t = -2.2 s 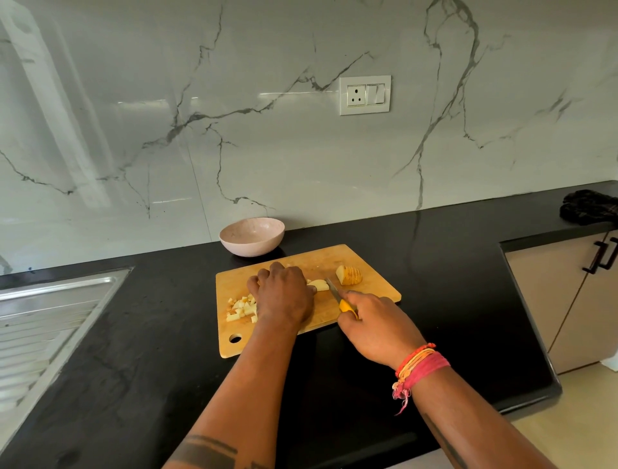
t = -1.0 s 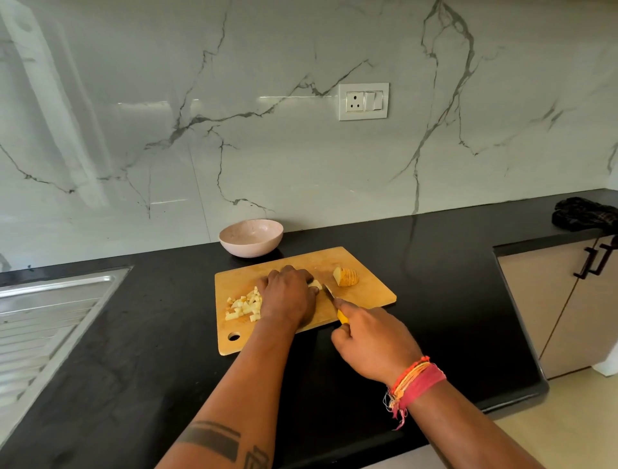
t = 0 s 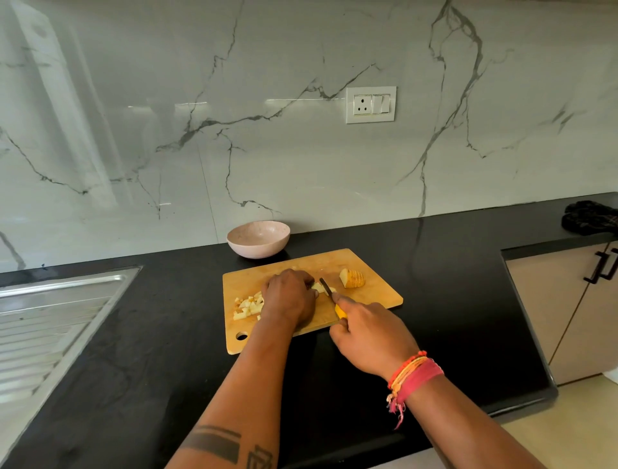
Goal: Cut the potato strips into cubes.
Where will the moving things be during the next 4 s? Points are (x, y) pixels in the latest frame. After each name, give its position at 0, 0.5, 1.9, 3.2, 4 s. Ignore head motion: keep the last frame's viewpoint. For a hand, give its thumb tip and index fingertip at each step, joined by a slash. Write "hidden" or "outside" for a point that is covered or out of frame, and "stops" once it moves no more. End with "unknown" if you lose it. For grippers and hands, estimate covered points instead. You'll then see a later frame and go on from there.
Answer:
small knife with yellow handle: (332, 297) (320, 293) (307, 307) (354, 281) (335, 296)
bunch of pale potato strips: (318, 287) (315, 288) (302, 295) hidden hidden
stack of potato slices: hidden hidden hidden (339, 273) (326, 290)
left hand: (313, 288)/(312, 276) (308, 284)/(312, 279) (285, 269)/(293, 263) (338, 283)/(338, 266) (323, 286)/(325, 279)
right hand: (336, 315)/(328, 285) (318, 307)/(316, 297) (306, 314)/(304, 301) (355, 288)/(352, 270) (333, 308)/(331, 286)

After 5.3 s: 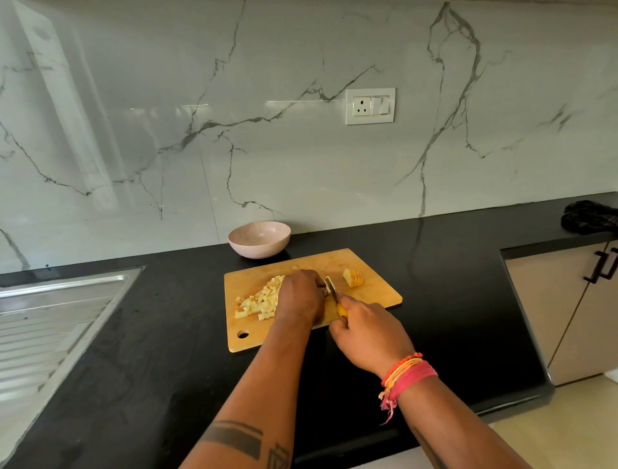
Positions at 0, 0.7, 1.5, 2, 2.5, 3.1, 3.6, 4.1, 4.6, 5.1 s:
small knife with yellow handle: (335, 296) (329, 293) (347, 290) (344, 295) (345, 286) (348, 290) (345, 289) (333, 288) (341, 295) (328, 287)
left hand: (321, 286)/(321, 285) (319, 285)/(322, 286) (333, 284)/(325, 270) (333, 289)/(323, 272) (337, 282)/(323, 270) (325, 284)/(324, 269) (323, 282)/(323, 268) (320, 280)/(326, 276) (322, 282)/(318, 269) (315, 282)/(321, 278)
right hand: (335, 313)/(331, 285) (330, 313)/(325, 300) (348, 297)/(344, 275) (347, 305)/(341, 287) (349, 294)/(344, 279) (351, 300)/(344, 282) (348, 302)/(344, 280) (332, 300)/(329, 290) (345, 313)/(338, 285) (328, 299)/(325, 291)

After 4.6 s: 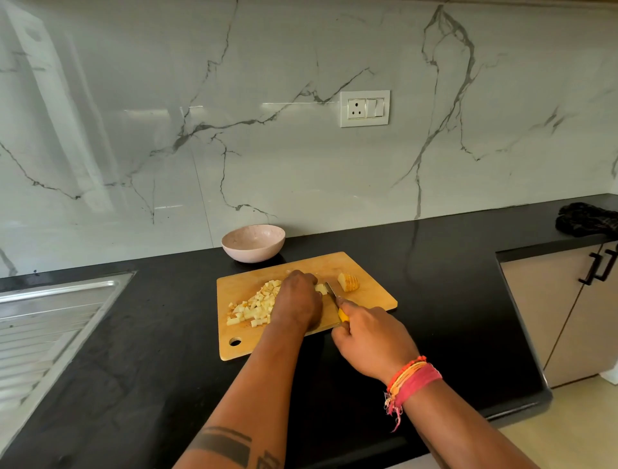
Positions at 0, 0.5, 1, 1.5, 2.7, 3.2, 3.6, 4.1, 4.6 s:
small knife with yellow handle: (335, 301) (323, 293) (332, 299) (320, 293) (331, 311) (306, 306) (309, 305) (355, 271) (356, 279)
stack of potato slices: (321, 289) (318, 289) (318, 289) (322, 289) (323, 291) (305, 289) hidden hidden hidden
left hand: (316, 287)/(313, 274) (309, 287)/(315, 282) (309, 288)/(308, 276) (306, 289)/(311, 286) (306, 284)/(308, 275) (287, 271)/(297, 265) (285, 272)/(294, 265) (329, 274)/(333, 263) (344, 283)/(337, 269)
right hand: (340, 320)/(333, 290) (323, 305)/(320, 296) (336, 317)/(328, 287) (321, 310)/(317, 301) (338, 323)/(327, 300) (302, 313)/(307, 313) (307, 314)/(303, 302) (358, 284)/(355, 264) (357, 288)/(353, 270)

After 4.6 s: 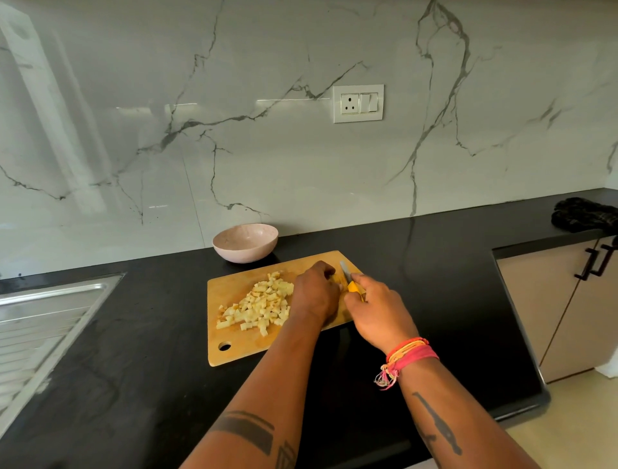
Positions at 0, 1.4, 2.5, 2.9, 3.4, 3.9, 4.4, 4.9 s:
small knife with yellow handle: (350, 279) (327, 299) (331, 312) (336, 311) (321, 297) (326, 308) (342, 302) (344, 305)
left hand: (338, 284)/(331, 269) (314, 288)/(316, 282) (317, 292)/(321, 273) (315, 290)/(316, 276) (304, 286)/(312, 282) (306, 288)/(310, 285) (327, 288)/(315, 271) (314, 295)/(322, 275)
right hand: (351, 289)/(347, 270) (327, 313)/(325, 297) (329, 327)/(323, 298) (336, 329)/(331, 296) (322, 312)/(319, 303) (330, 328)/(322, 311) (344, 318)/(337, 289) (344, 317)/(341, 292)

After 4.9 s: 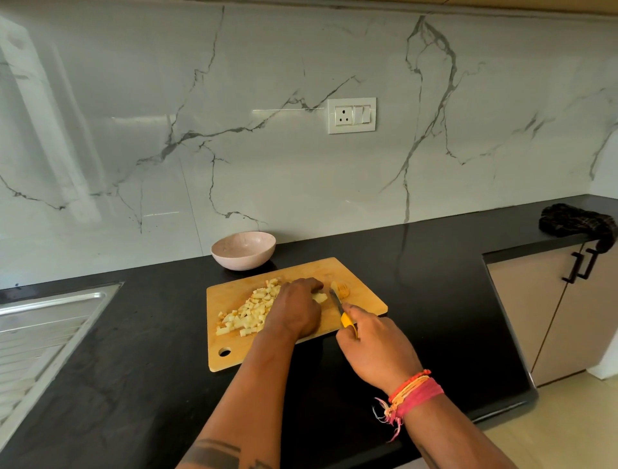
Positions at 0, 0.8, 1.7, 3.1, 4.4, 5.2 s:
small knife with yellow handle: (341, 309) (329, 309) (326, 306) (317, 312) (323, 319) (314, 301)
left hand: (312, 301)/(319, 281) (312, 295)/(316, 283) (309, 295)/(309, 285) (303, 295)/(305, 291) (296, 284)/(298, 283) (282, 286)/(293, 276)
right hand: (342, 321)/(338, 297) (331, 320)/(325, 294) (330, 319)/(324, 291) (315, 327)/(310, 312) (328, 330)/(318, 304) (302, 319)/(302, 314)

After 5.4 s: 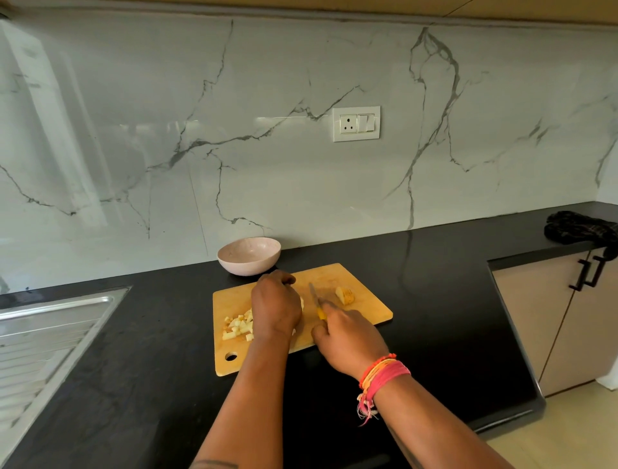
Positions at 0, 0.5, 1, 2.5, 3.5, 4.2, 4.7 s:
small knife with yellow handle: (318, 303) (322, 298) (359, 290) (346, 303) (335, 309) (331, 319) (330, 312)
left hand: (279, 287)/(290, 276) (290, 283)/(300, 275) (341, 295)/(341, 278) (319, 307)/(334, 302) (320, 304)/(317, 296) (320, 302)/(316, 293) (310, 301)/(311, 297)
right hand: (320, 320)/(320, 295) (322, 317)/(321, 290) (357, 300)/(357, 282) (348, 309)/(347, 290) (334, 321)/(332, 300) (332, 340)/(328, 312) (332, 328)/(327, 302)

